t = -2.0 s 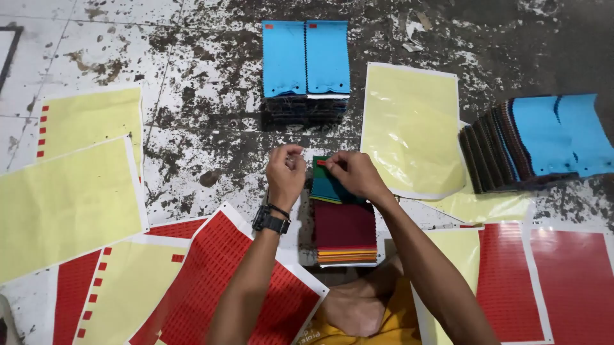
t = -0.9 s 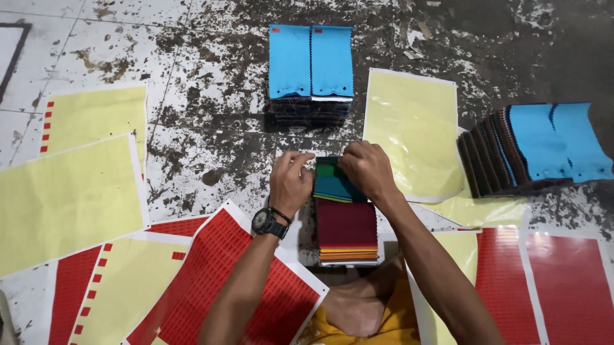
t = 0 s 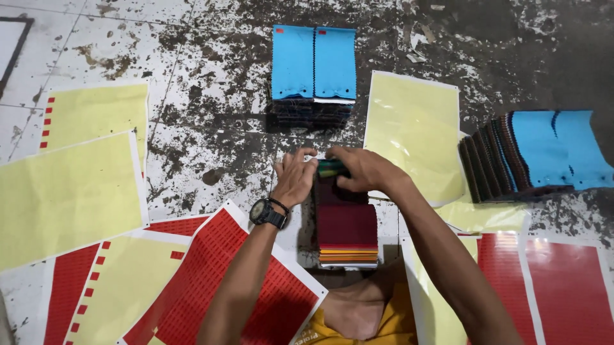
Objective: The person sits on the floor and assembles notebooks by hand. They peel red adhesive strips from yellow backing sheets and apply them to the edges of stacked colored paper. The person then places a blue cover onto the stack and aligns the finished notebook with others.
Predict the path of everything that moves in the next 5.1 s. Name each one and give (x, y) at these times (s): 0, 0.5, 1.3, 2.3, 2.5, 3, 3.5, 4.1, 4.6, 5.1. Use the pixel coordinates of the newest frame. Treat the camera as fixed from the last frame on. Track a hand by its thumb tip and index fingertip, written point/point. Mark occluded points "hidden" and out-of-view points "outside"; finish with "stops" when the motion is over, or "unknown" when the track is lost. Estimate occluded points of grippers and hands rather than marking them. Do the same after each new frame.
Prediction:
left hand: (314, 160)/(310, 184) (314, 156)/(328, 174) (321, 160)/(329, 173) (300, 318)/(296, 293) (307, 317)/(299, 291) (300, 314)/(300, 296) (307, 318)/(307, 312) (307, 314)/(307, 308) (309, 317)/(307, 307) (313, 316)/(311, 306)
right hand: (340, 183)/(332, 158) (346, 190)/(341, 184) (328, 197)/(344, 213) (310, 314)/(320, 291) (312, 315)/(319, 289) (313, 309)/(320, 292) (311, 309)/(318, 299) (313, 303)/(319, 299) (316, 301)/(323, 292) (321, 301)/(323, 299)

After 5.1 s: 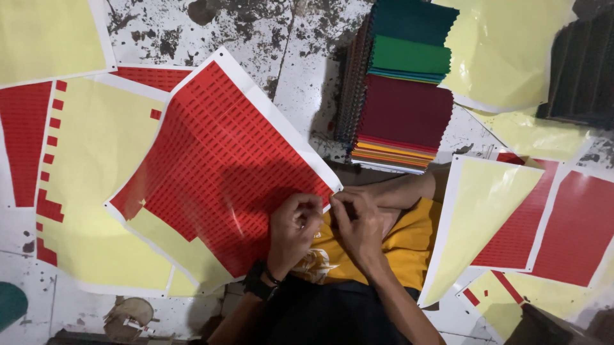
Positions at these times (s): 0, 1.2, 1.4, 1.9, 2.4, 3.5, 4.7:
left hand: (320, 212)/(320, 202) (314, 209)/(308, 188) (315, 205)/(304, 183) (308, 203)/(296, 178) (306, 199)/(284, 174) (299, 191)/(280, 171) (251, 191)/(247, 163)
right hand: (332, 198)/(334, 197) (329, 200)/(332, 195) (329, 207)/(330, 194) (318, 193)/(319, 189) (315, 191)/(326, 175) (311, 186)/(317, 175) (314, 181)/(314, 176)

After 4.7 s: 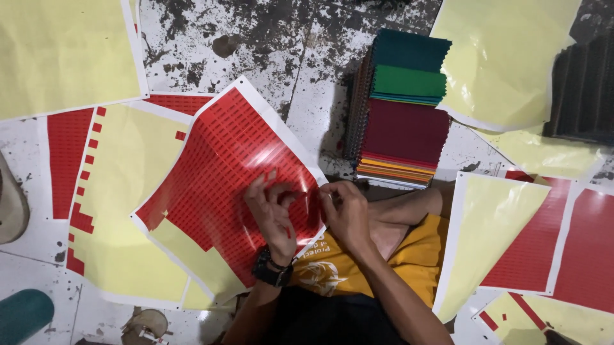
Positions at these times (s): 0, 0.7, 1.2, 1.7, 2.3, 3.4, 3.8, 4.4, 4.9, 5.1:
multicolored fabric swatch book: (407, 107) (407, 107) (407, 107) (407, 107) (407, 107) (397, 121) (398, 118) (393, 118) (404, 116) (405, 115)
small red label: hidden hidden hidden hidden (374, 204) (385, 43) (389, 46) (383, 46) hidden hidden
small red label: (287, 231) (288, 222) (284, 220) (302, 223) hidden hidden hidden hidden hidden hidden
left hand: (265, 202)/(261, 177) (248, 188)/(252, 161) (253, 185)/(253, 166) (279, 175)/(299, 160) (348, 193)/(371, 203) (343, 58)/(359, 56) (357, 49)/(381, 46) (345, 50)/(370, 25) (349, 61)/(376, 28) (353, 66)/(382, 39)
right hand: (323, 196)/(323, 190) (334, 209)/(335, 201) (320, 192)/(322, 189) (321, 228)/(333, 217) (386, 210)/(383, 204) (395, 51)/(392, 53) (394, 51)/(389, 52) (402, 47)/(405, 45) (400, 93)/(399, 83) (399, 60)/(395, 56)

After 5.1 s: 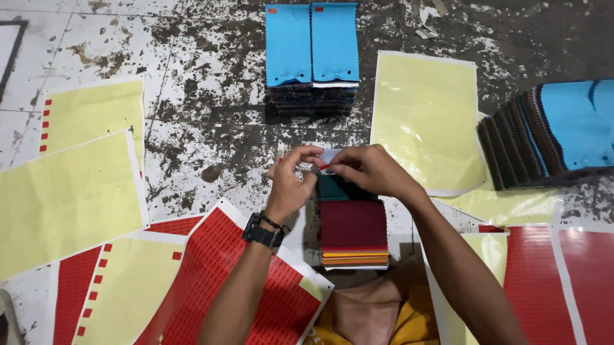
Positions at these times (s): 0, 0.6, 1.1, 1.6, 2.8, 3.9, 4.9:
small red label: hidden hidden hidden (303, 144) (330, 155) hidden hidden
small red label: hidden hidden hidden hidden hidden (322, 169) (326, 156)
left hand: (307, 176)/(322, 154) (294, 166)/(307, 157) (317, 158)/(324, 157) (292, 167)/(302, 146) (303, 167)/(323, 159) (310, 171)/(318, 143) (303, 171)/(316, 164)
right hand: (335, 169)/(332, 166) (333, 159)/(331, 159) (337, 162)/(333, 145) (337, 157)/(349, 162) (332, 160)/(332, 161) (334, 170)/(330, 166) (331, 159)/(333, 161)

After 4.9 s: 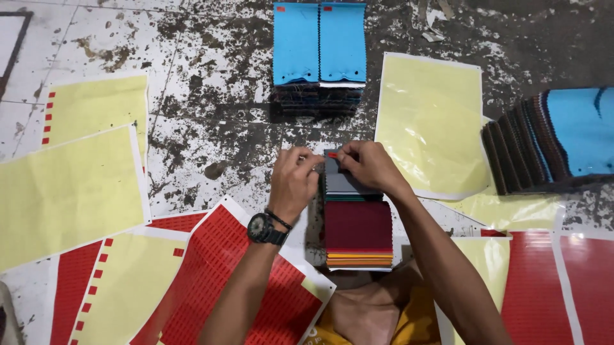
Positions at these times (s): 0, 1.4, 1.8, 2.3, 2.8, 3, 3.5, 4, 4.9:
small red label: hidden (321, 187) hidden hidden hidden hidden hidden (313, 183) (332, 155)
left hand: (309, 169)/(322, 163) (333, 143)/(345, 136) (310, 149)/(316, 146) (319, 165)/(329, 161) (320, 166)/(331, 162) (320, 166)/(333, 161) (302, 163)/(314, 150) (320, 138)/(333, 134) (307, 162)/(315, 158)
right hand: (337, 158)/(339, 160) (332, 175)/(329, 173) (342, 163)/(339, 162) (337, 161)/(337, 158) (346, 158)/(348, 155) (344, 154)/(349, 155) (342, 155)/(349, 157) (330, 180)/(325, 174) (341, 160)/(340, 161)

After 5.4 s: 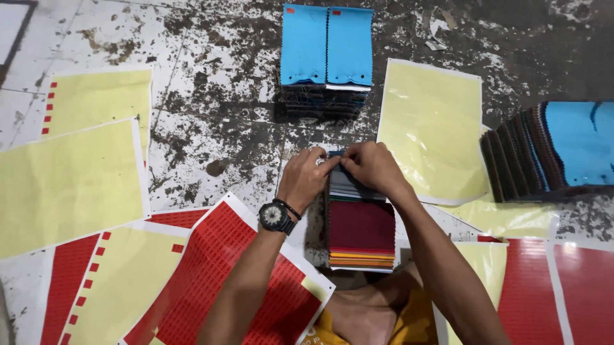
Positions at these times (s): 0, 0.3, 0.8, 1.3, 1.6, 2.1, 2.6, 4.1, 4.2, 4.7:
red sticker sheet: (228, 285) (228, 285) (228, 285) (228, 285) (228, 285) (228, 285) (223, 298) stops
left hand: (325, 164)/(335, 161) (317, 163)/(331, 155) (333, 159)/(339, 164) (346, 185)/(343, 164) (347, 190)/(344, 165) (306, 176)/(304, 152) (290, 296)/(292, 285) (290, 299)/(291, 282) stops
right hand: (344, 161)/(344, 160) (353, 162)/(352, 155) (360, 191)/(357, 185) (358, 191)/(364, 200) (354, 199)/(361, 206) (360, 239)/(356, 216) (301, 291)/(305, 272) (310, 281)/(314, 267) (304, 287)/(307, 270) (302, 288)/(305, 283)

